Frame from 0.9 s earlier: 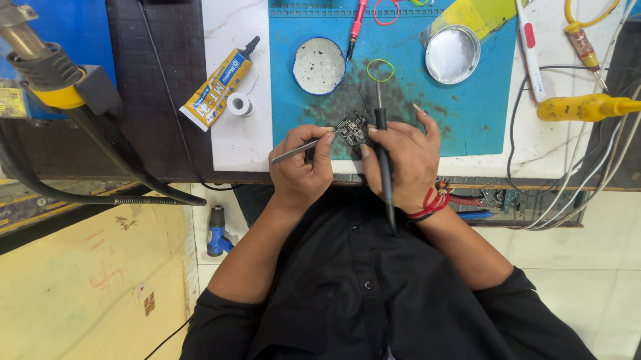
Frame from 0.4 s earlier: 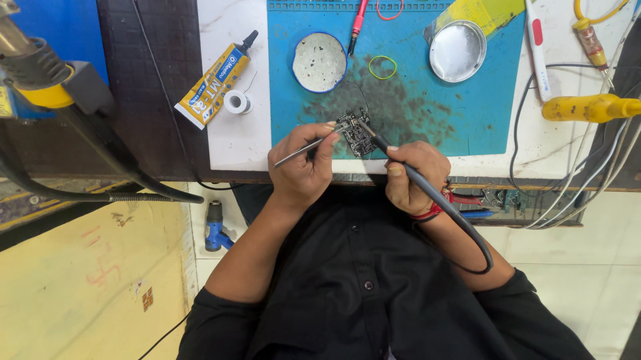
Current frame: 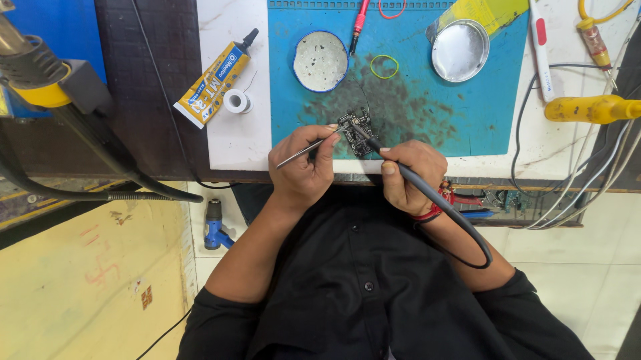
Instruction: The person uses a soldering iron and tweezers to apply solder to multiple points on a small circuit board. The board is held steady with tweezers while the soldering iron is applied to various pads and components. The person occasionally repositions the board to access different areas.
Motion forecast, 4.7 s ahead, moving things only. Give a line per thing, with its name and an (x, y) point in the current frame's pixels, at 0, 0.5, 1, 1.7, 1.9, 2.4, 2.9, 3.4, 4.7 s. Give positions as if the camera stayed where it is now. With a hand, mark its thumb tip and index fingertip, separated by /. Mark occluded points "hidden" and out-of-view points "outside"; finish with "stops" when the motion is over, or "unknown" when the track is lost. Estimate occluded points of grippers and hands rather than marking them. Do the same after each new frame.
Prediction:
black soldering iron: (397, 164) (396, 164) (395, 164) (414, 155) (413, 152) (406, 154) (400, 152) stops
metal tweezers: (311, 148) (311, 147) (310, 147) (296, 154) (295, 164) (308, 146) stops
left hand: (336, 133)/(327, 133) (336, 133)/(327, 132) (335, 133)/(326, 133) (322, 138)/(310, 134) (318, 149)/(310, 141) (335, 131)/(328, 129) stops
right hand: (384, 159)/(388, 152) (384, 157)/(388, 151) (383, 158)/(386, 151) (405, 149)/(404, 141) (401, 143)/(401, 137) (398, 140)/(396, 141) (391, 139)/(392, 140) stops

